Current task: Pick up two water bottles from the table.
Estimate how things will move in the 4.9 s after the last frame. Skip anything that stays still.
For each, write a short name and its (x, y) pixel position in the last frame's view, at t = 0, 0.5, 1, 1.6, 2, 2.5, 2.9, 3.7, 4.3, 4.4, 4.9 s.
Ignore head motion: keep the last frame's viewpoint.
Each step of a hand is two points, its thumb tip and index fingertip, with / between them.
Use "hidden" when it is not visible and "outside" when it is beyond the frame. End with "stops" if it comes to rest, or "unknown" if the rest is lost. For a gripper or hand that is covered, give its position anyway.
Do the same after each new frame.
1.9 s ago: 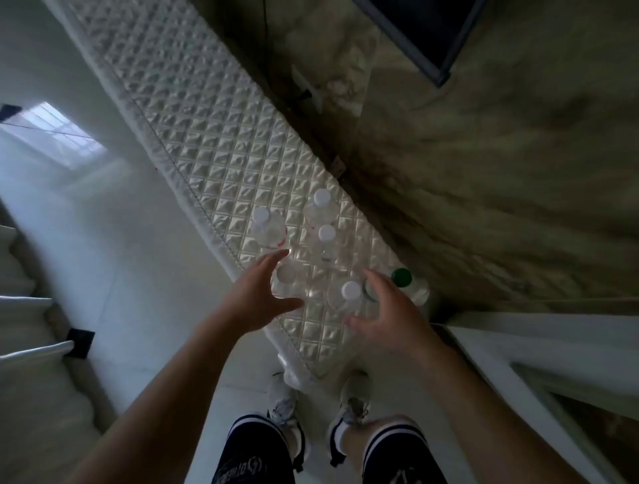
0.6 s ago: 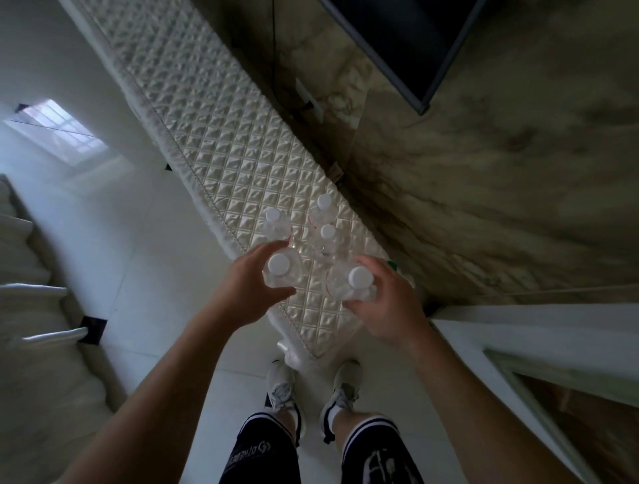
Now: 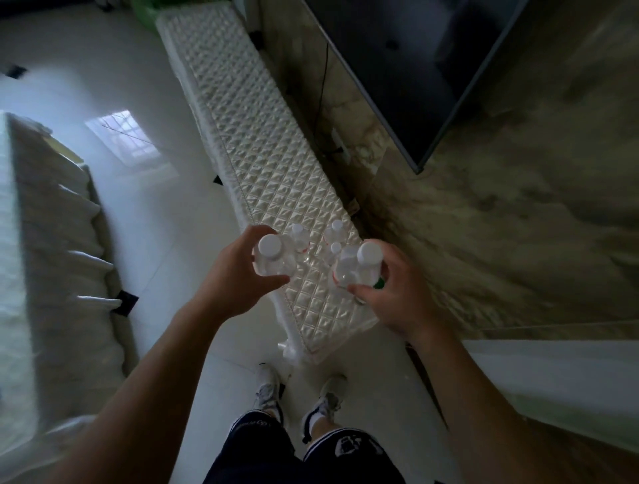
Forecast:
clear water bottle with white cap: (274, 255) (194, 232) (108, 189) (73, 97) (53, 36) outside outside outside outside outside outside
clear water bottle with white cap: (358, 266) (292, 243) (202, 201) (162, 102) (129, 31) outside outside outside outside outside outside
left hand: (289, 279)/(276, 234) (215, 257)/(200, 210) (129, 216)/(119, 169) (94, 122)/(80, 78) (72, 60)/(57, 19) outside outside outside outside outside outside
right hand: (344, 287)/(357, 244) (275, 265)/(294, 220) (187, 220)/(204, 178) (148, 123)/(164, 85) (119, 52)/(129, 15) outside outside outside outside outside outside

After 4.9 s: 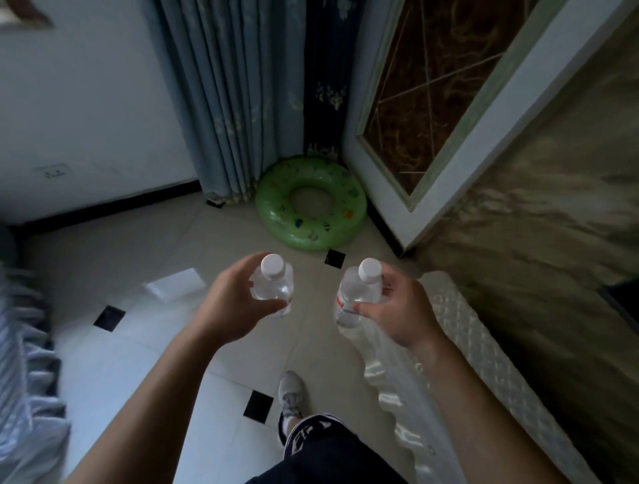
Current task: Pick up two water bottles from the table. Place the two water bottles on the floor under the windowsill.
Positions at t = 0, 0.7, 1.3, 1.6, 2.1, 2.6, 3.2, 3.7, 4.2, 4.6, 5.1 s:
clear water bottle with white cap: (273, 283) (136, 177) outside outside outside outside (3, 176) (47, 205) (51, 215) stops
clear water bottle with white cap: (359, 290) (207, 181) (57, 133) (23, 118) outside outside (30, 170) (70, 202) (73, 210) stops
left hand: (285, 304)/(277, 257) (149, 196)/(141, 157) outside outside outside outside (11, 176)/(4, 167) (53, 209)/(48, 199) (56, 216)/(52, 209) (57, 214)/(53, 209) (55, 215)/(48, 205)
right hand: (348, 308)/(359, 270) (200, 197)/(214, 165) (57, 149)/(67, 120) (23, 132)/(31, 107) outside outside (27, 175)/(29, 168) (68, 207)/(69, 196) (70, 215)/(73, 204) stops

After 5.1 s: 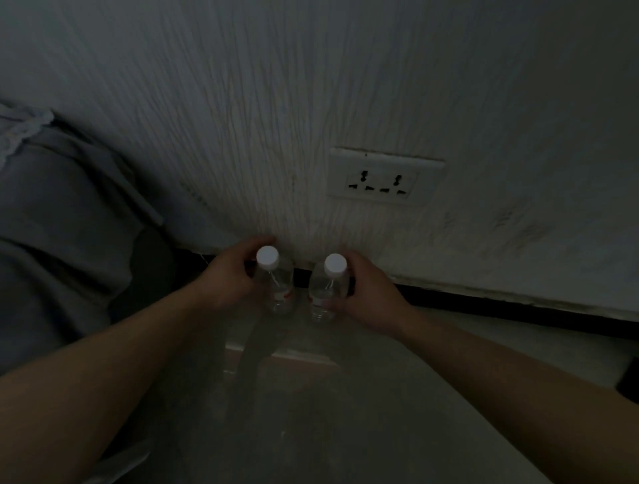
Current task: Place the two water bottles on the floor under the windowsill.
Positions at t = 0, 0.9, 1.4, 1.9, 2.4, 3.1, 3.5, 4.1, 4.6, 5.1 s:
left hand: (278, 282)/(275, 243) (314, 252)/(288, 198) unknown
right hand: (317, 301)/(330, 260) (382, 294)/(392, 250) unknown

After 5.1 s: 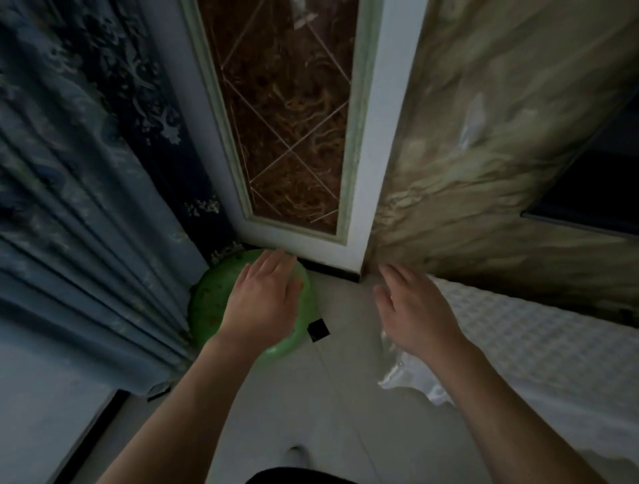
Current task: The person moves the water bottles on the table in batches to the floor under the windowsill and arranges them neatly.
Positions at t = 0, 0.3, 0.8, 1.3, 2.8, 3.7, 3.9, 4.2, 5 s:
left hand: (294, 277)/(292, 255) (385, 290)/(371, 270) (584, 307)/(553, 288) outside outside outside outside outside outside
right hand: (379, 286)/(383, 267) (481, 305)/(475, 281) outside outside outside outside outside outside outside

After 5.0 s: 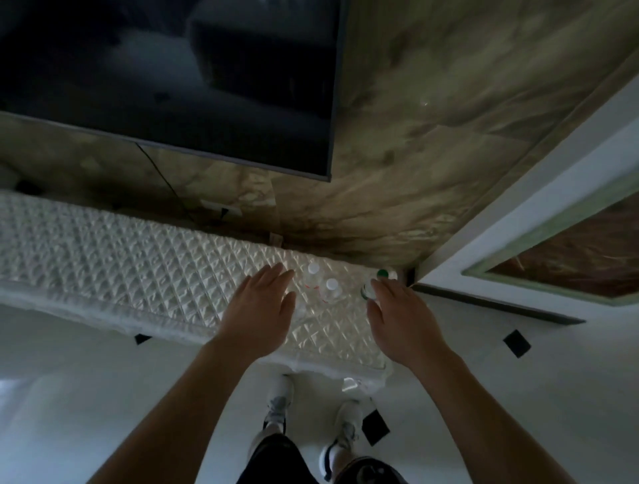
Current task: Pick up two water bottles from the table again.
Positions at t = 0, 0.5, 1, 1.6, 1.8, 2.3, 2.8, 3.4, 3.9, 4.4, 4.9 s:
clear water bottle with white cap: (299, 308) (299, 308) (299, 308) (294, 309) (291, 307) (269, 286) (230, 269) (222, 272) (170, 352) outside outside
clear water bottle with white cap: (330, 291) (330, 291) (330, 291) (331, 290) (333, 289) (328, 275) (306, 254) (317, 256) (291, 315) outside outside
left hand: (292, 289)/(292, 265) (296, 305)/(288, 280) (299, 322)/(285, 281) (301, 318)/(289, 293) (298, 317)/(286, 291) (280, 301)/(264, 270) (247, 292)/(221, 246) (246, 296)/(208, 241) (207, 379)/(137, 308) outside outside
right hand: (370, 298)/(374, 278) (350, 298)/(354, 279) (322, 300)/(339, 272) (317, 293)/(333, 281) (319, 293)/(334, 280) (310, 285)/(329, 264) (286, 263)/(309, 228) (302, 272)/(319, 213) (272, 343)/(275, 265) outside outside

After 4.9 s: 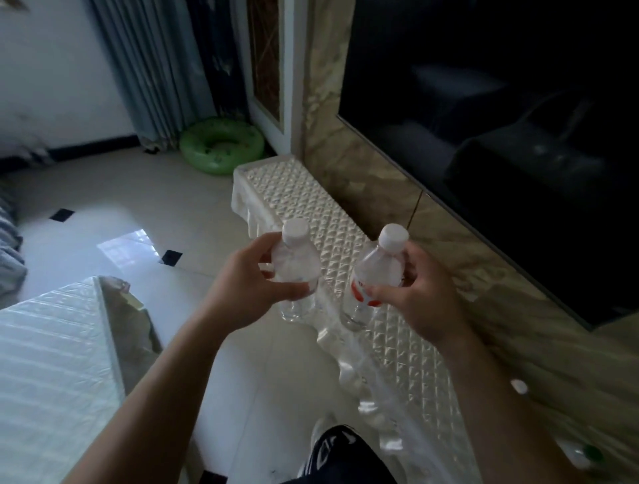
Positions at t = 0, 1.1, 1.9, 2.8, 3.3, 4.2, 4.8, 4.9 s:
clear water bottle with white cap: (296, 269) (222, 114) (145, 60) (94, 23) (32, 7) outside outside outside
clear water bottle with white cap: (375, 276) (271, 117) (184, 65) (129, 32) (63, 11) (12, 6) outside outside
left hand: (312, 290)/(294, 240) (233, 124)/(223, 103) (150, 66)/(152, 55) (100, 27)/(98, 19) (37, 14)/(36, 1) outside outside outside
right hand: (362, 287)/(377, 249) (260, 123)/(271, 106) (176, 69)/(188, 58) (124, 39)/(130, 26) (57, 17)/(63, 4) (5, 9)/outside outside outside

